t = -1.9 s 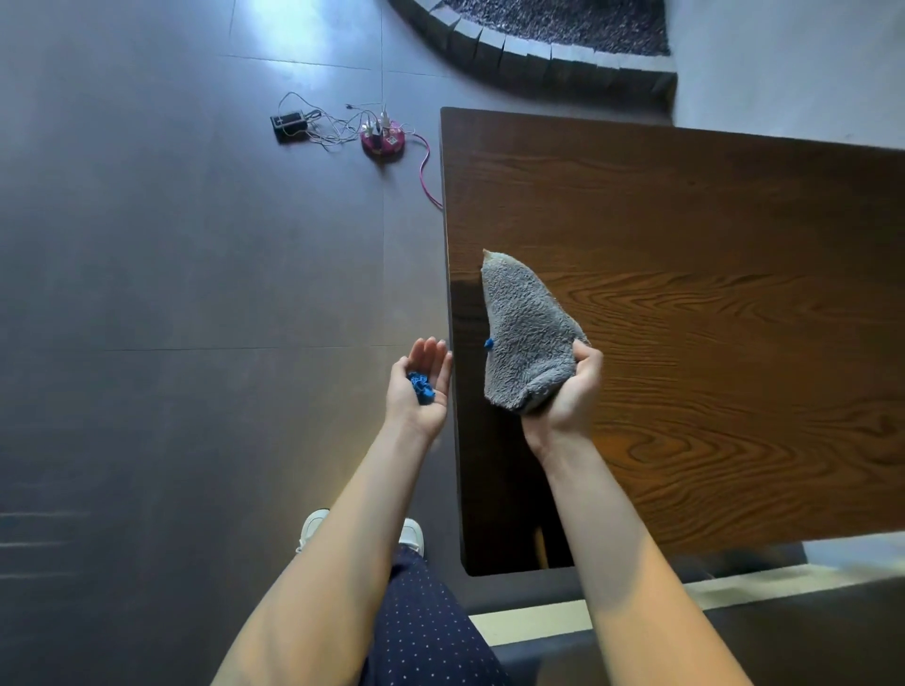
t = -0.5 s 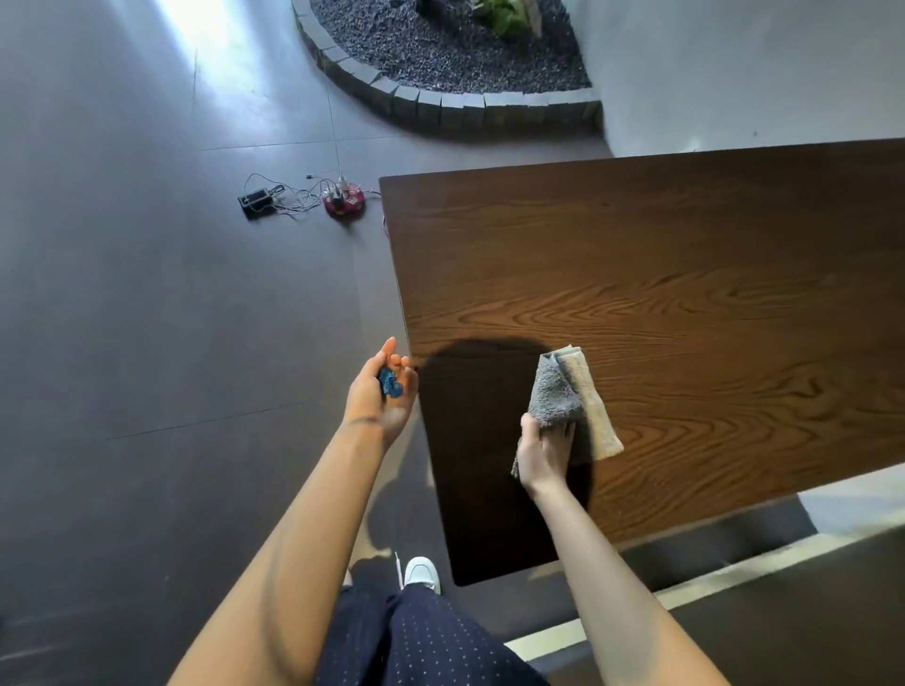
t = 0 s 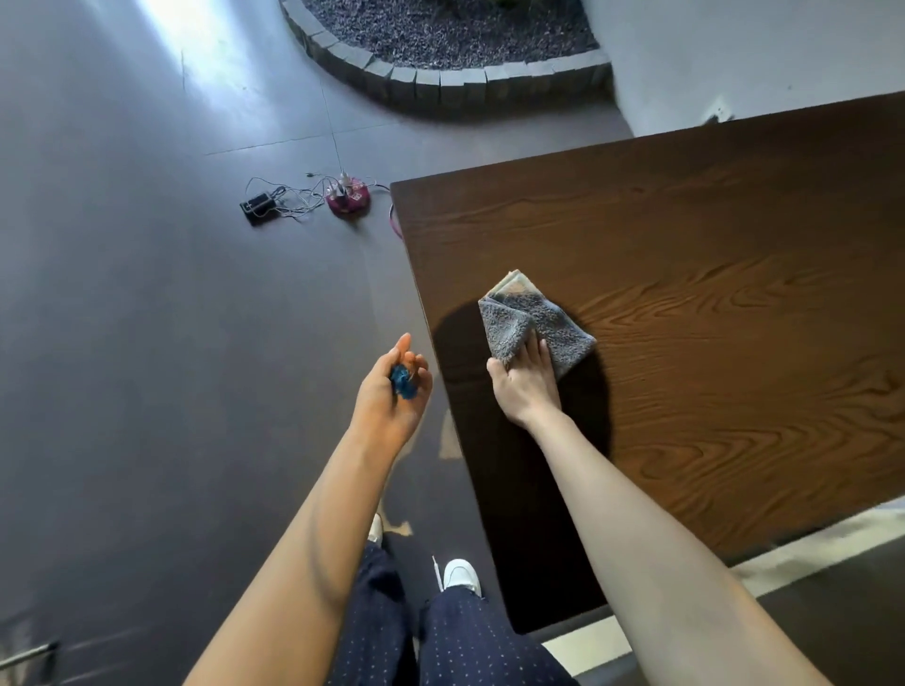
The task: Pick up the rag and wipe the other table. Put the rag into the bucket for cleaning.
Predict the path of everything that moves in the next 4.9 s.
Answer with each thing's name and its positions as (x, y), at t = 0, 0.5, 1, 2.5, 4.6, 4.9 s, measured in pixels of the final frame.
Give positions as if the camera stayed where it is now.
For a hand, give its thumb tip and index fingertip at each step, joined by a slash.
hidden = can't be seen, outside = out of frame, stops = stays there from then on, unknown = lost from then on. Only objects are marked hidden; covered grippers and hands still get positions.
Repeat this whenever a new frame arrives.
gray rag: (532, 325) (478, 387) (636, 538) (426, 243) hidden hidden
bunch of small blue scraps: (403, 379) (408, 368) (471, 435) (358, 254) hidden hidden
left hand: (401, 350)/(414, 337) (428, 337)/(433, 334) (494, 412)/(511, 407) (384, 234)/(392, 226) outside outside
right hand: (493, 355)/(511, 324) (433, 421)/(465, 391) (576, 541)/(640, 532) (431, 268)/(421, 275) unknown

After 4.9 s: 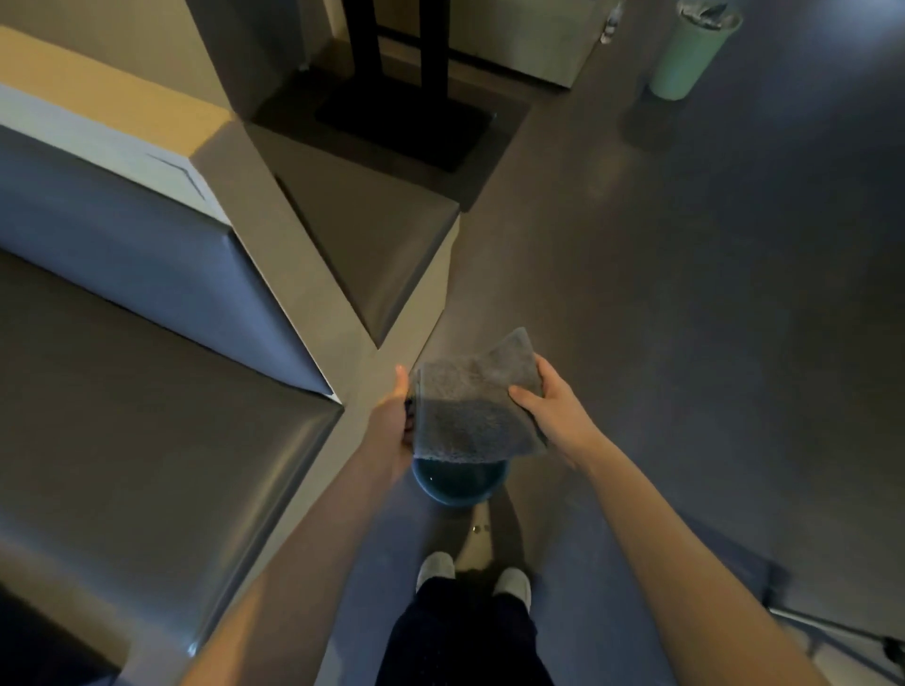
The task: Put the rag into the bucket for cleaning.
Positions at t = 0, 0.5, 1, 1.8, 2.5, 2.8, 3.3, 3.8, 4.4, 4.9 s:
bunch of small blue scraps: hidden hidden hidden hidden hidden (631, 216) (810, 100) outside outside outside
left hand: (403, 364)/(429, 399) (450, 384)/(449, 393) (444, 392)/(442, 397) (442, 391)/(440, 403) (520, 318)/(536, 332) (630, 163)/(667, 182) (828, 14)/(878, 10) outside outside outside
right hand: (507, 383)/(510, 354) (498, 387)/(500, 374) (482, 400)/(483, 387) (489, 405)/(491, 403) (526, 342)/(530, 343) (625, 203)/(651, 172) (808, 89)/(827, 49) outside outside outside

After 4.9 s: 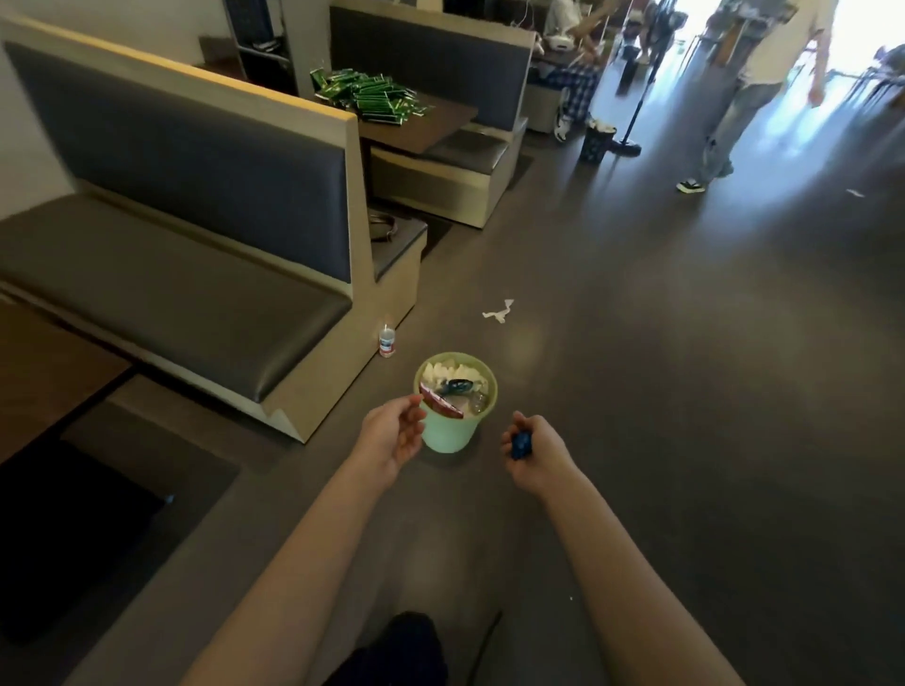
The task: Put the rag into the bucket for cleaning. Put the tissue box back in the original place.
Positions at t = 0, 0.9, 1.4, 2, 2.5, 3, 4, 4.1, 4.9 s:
bunch of small blue scraps: (522, 444) (471, 321) hidden hidden hidden hidden hidden hidden hidden
left hand: (411, 403)/(424, 399) (431, 303)/(439, 296) (377, 282)/(386, 273) (118, 616)/(118, 591) unknown
right hand: (521, 425)/(511, 420) (477, 312)/(472, 320) (426, 263)/(418, 265) (115, 468)/(126, 496) unknown

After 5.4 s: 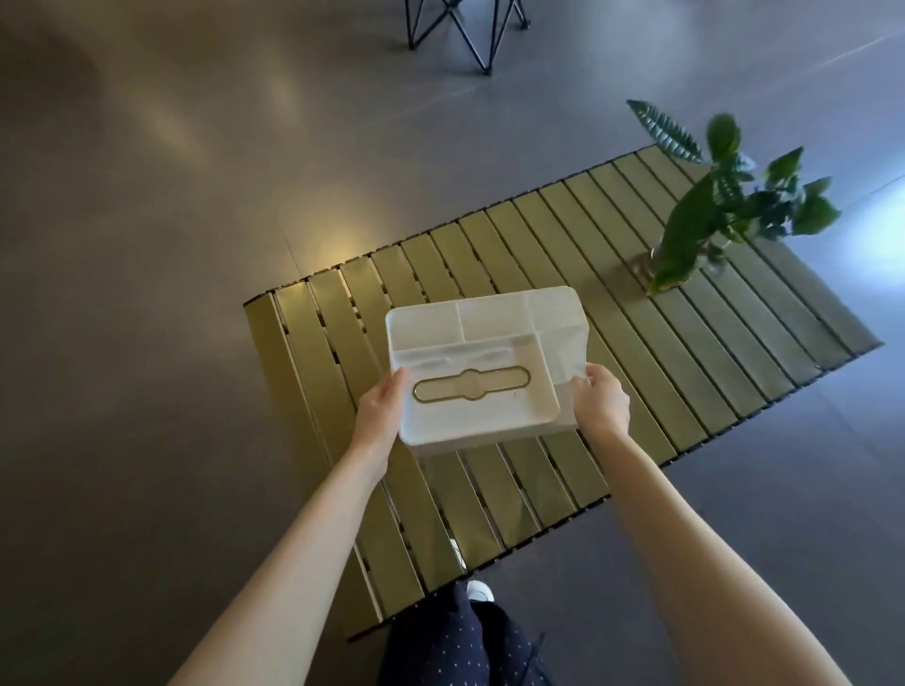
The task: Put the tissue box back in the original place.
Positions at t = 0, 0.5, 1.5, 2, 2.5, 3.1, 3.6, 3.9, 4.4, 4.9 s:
white plastic tissue box: (488, 369) outside hidden hidden hidden hidden hidden hidden hidden hidden
left hand: (407, 366)/(420, 374) outside/(888, 306) unknown
right hand: (586, 379)/(580, 365) outside unknown

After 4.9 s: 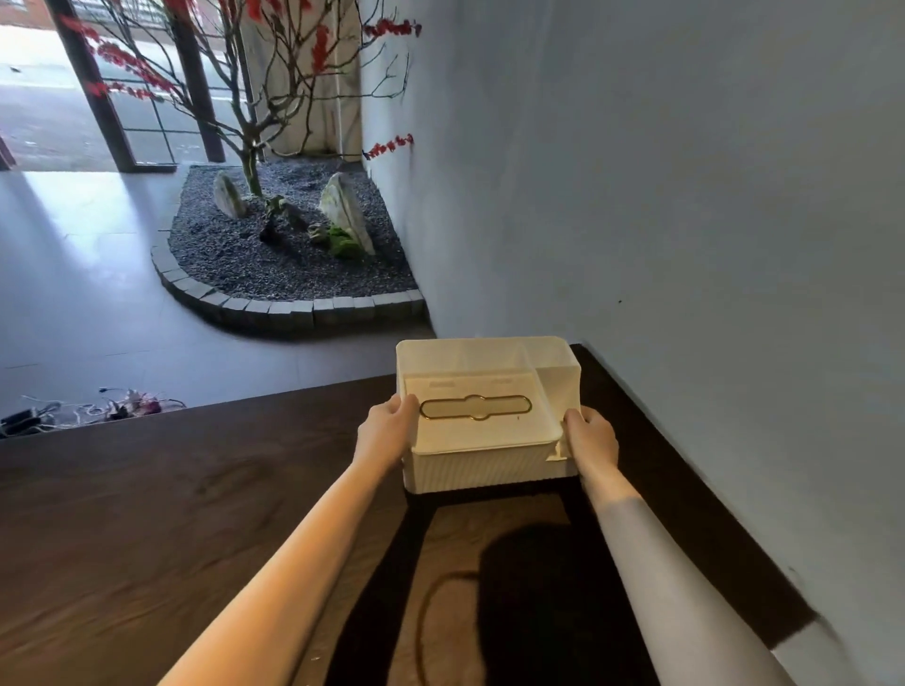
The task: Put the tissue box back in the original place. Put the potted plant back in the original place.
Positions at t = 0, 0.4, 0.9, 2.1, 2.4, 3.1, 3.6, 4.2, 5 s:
white plastic tissue box: (486, 413) (566, 383) (581, 384) (599, 388) (599, 388) hidden hidden hidden hidden
left hand: (412, 392)/(417, 395) (519, 371)/(516, 375) (544, 375)/(544, 383) (417, 386)/(435, 391) (160, 454)/(192, 457) outside unknown
right hand: (572, 411)/(566, 406) (637, 375)/(623, 377) (640, 380)/(628, 385) (513, 337)/(499, 348) (343, 379)/(332, 390) outside unknown

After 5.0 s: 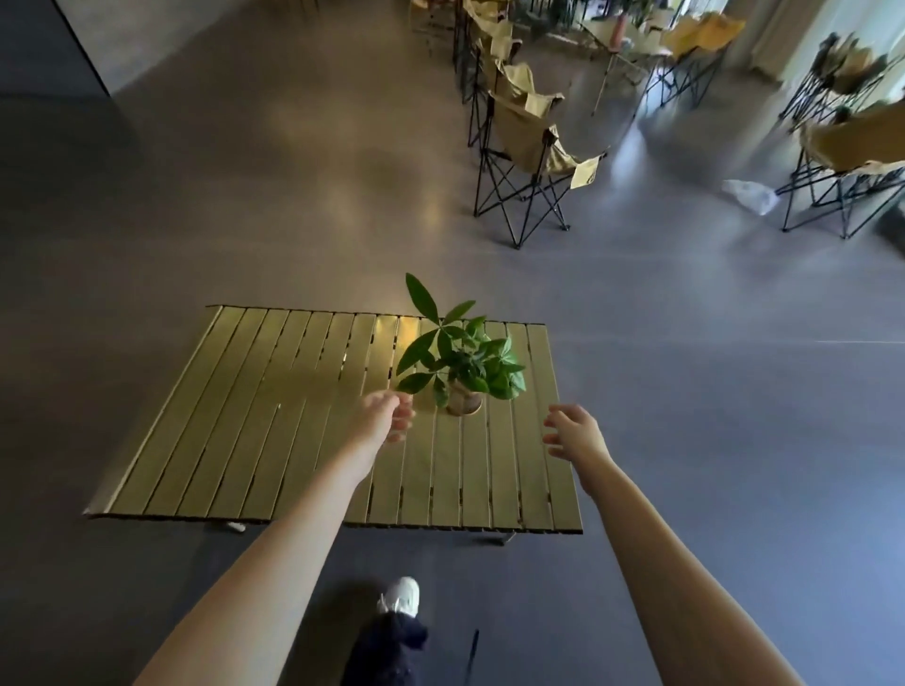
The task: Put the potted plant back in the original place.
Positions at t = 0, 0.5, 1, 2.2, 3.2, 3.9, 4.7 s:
green plant in glass pot: (464, 365) (464, 365) (466, 366) outside hidden hidden hidden
left hand: (396, 398)/(412, 404) (422, 408)/(426, 405) (467, 400)/(453, 374) outside unknown
right hand: (554, 415)/(549, 409) (484, 412)/(496, 403) (460, 399)/(471, 388) outside unknown

